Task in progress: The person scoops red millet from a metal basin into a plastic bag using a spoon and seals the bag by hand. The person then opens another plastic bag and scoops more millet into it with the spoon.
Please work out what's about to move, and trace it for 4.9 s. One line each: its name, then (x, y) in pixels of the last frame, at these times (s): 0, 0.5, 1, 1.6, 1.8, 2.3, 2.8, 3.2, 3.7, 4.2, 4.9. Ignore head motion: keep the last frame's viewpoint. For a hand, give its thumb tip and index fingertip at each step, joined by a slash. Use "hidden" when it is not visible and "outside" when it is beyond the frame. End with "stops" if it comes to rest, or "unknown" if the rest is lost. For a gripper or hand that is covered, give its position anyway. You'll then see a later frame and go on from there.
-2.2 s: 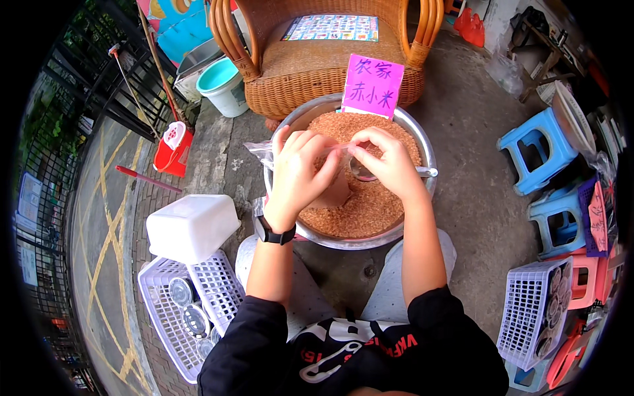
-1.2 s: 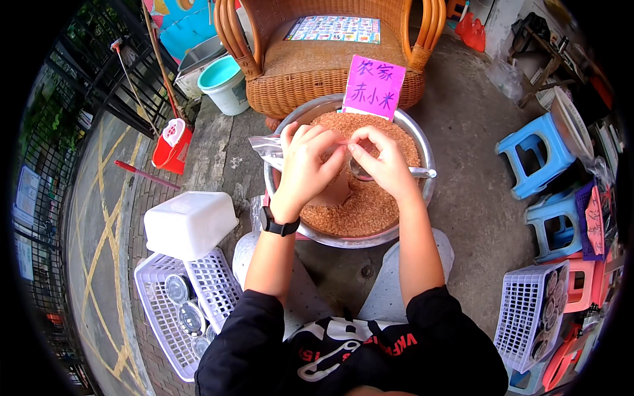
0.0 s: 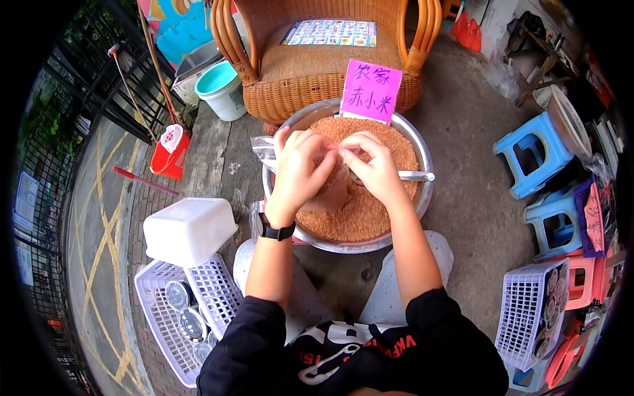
left hand: (332, 150)/(329, 147) (329, 148)/(325, 142) (331, 152)/(326, 148) (325, 152)/(320, 146) (322, 157)/(318, 150) (323, 156)/(319, 151) (326, 154)/(325, 150) (325, 154)/(323, 149) (317, 154)/(315, 150) (321, 154)/(321, 151) (316, 154)/(313, 151)

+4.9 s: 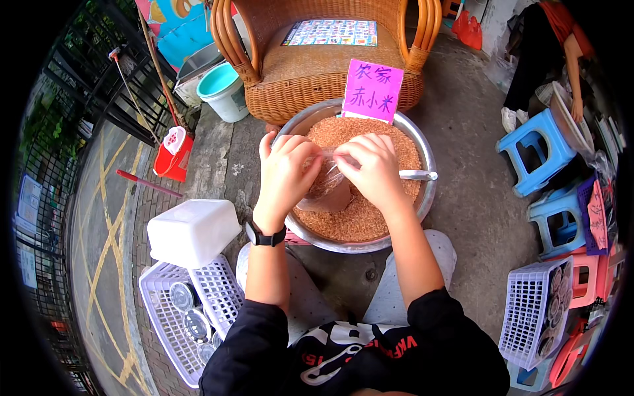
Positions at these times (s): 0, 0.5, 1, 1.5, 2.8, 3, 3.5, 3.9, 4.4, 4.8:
clear zip bag filled with millet: (326, 183) (326, 185) (323, 183) (321, 186) (313, 185) stops
left hand: (318, 155)/(315, 152) (324, 158)/(323, 154) (312, 157)/(311, 154) (316, 158)/(316, 156) (306, 167)/(307, 158) (304, 169)/(306, 161) (292, 161)/(291, 157) (293, 163)/(293, 159) (305, 166)/(306, 159) (303, 167)/(305, 160)
right hand: (339, 156)/(343, 154) (337, 158)/(338, 155) (333, 160)/(337, 158) (330, 162)/(332, 158) (320, 165)/(324, 163) (318, 169)/(321, 166) (322, 164)/(326, 163) (322, 163)/(326, 160) (317, 164)/(320, 162) (316, 167)/(321, 163)

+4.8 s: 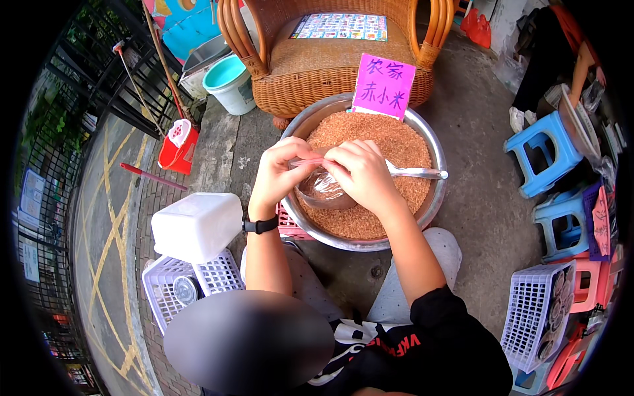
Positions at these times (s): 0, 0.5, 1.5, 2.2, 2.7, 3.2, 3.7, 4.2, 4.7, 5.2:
clear zip bag filled with millet: (323, 184) (324, 183) (325, 179) (324, 170) (331, 171) (330, 171) (224, 160) (214, 201) (243, 216) (251, 197)
left hand: (315, 163)/(316, 156) (319, 160)/(318, 156) (302, 156)/(303, 151) (285, 139)/(290, 143) (303, 149)/(305, 151) (290, 130)/(306, 140) (167, 169)/(179, 160) (171, 189)/(183, 186) (223, 200)/(221, 209) (232, 172)/(234, 184)
right hand: (328, 163)/(333, 160) (331, 158)/(334, 156) (337, 154)/(334, 151) (353, 156)/(364, 150) (375, 150)/(376, 156) (365, 136)/(359, 132) (404, 121)/(393, 116) (386, 122)/(376, 119) (392, 135)/(384, 133) (403, 140)/(396, 137)

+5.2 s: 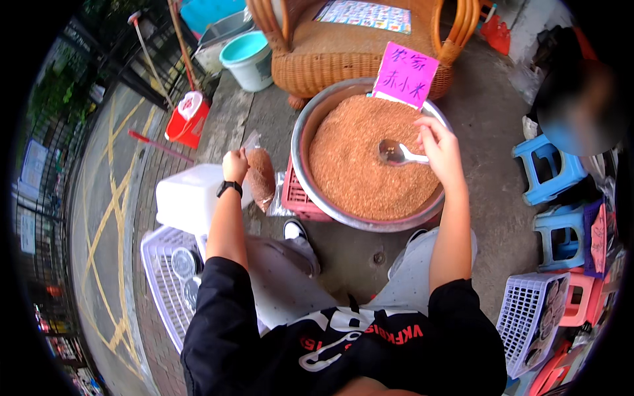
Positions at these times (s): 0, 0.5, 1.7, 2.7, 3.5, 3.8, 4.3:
clear zip bag filled with millet: (259, 173) (277, 154) hidden hidden (285, 158) stops
clear zip bag, empty or lightly filled: hidden hidden hidden (215, 183) (363, 140) (374, 155) (366, 149)
left hand: (243, 146)/(243, 158) (274, 148)/(272, 154) (339, 110)/(339, 112) (234, 190)/(240, 192) (391, 177)/(382, 170) (400, 140)/(395, 146) (388, 130)/(386, 142)
right hand: (421, 127)/(415, 123) (425, 131)/(421, 128) (434, 161)/(432, 163) (407, 152)/(409, 158) (400, 143)/(392, 149) (403, 140)/(394, 149) (381, 143)/(380, 148)

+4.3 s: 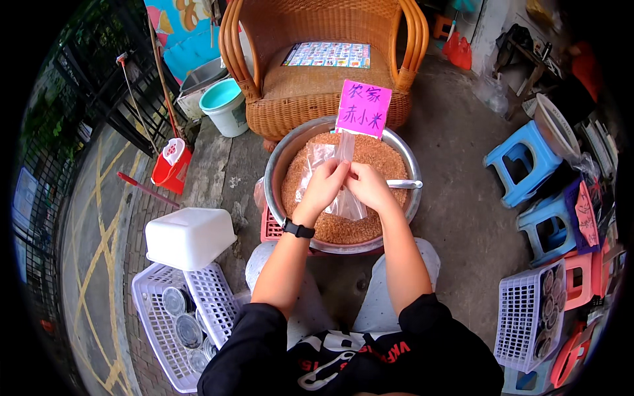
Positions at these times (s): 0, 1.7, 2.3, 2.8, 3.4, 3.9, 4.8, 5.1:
clear zip bag, empty or lightly filled: (330, 178) (337, 160) (296, 138) (337, 144) (330, 162) (333, 167) (273, 139) (272, 142)
large metal spoon: (393, 183) (393, 183) (393, 183) (393, 183) (393, 183) (393, 183) (384, 180) (381, 180)
left hand: (346, 158)/(347, 170) (328, 154)/(319, 138) (330, 165)/(340, 156) (316, 155)/(309, 131) (307, 157)/(299, 147) (307, 161)/(294, 144) (235, 144)/(233, 137) (245, 147)/(244, 142)
right hand: (343, 171)/(344, 176) (361, 165)/(359, 162) (356, 168)/(359, 166) (370, 154)/(370, 150) (364, 179)/(366, 180) (373, 167)/(375, 176) (408, 176)/(417, 185) (409, 167)/(417, 167)

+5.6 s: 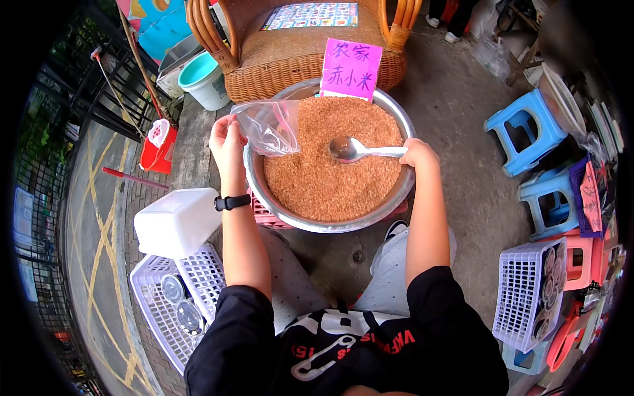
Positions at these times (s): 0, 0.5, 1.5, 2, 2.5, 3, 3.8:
clear zip bag, empty or lightly filled: (267, 126) (267, 133) (285, 135) (320, 147) (323, 155) (331, 157) (340, 135)
large metal spoon: (369, 151) (370, 153) (410, 127) (398, 135) (392, 129) (401, 125) (385, 125)
left hand: (235, 117)/(237, 115) (232, 119)/(235, 124) (254, 123)/(251, 102) (294, 130)/(299, 111) (307, 128)/(308, 114) (328, 121)/(327, 111) (319, 97)/(319, 83)
right hand: (403, 161)/(407, 151) (397, 148)/(399, 147) (435, 104)/(427, 109) (423, 117)/(413, 123) (433, 118)/(417, 120) (445, 112)/(427, 114) (380, 108)/(375, 105)

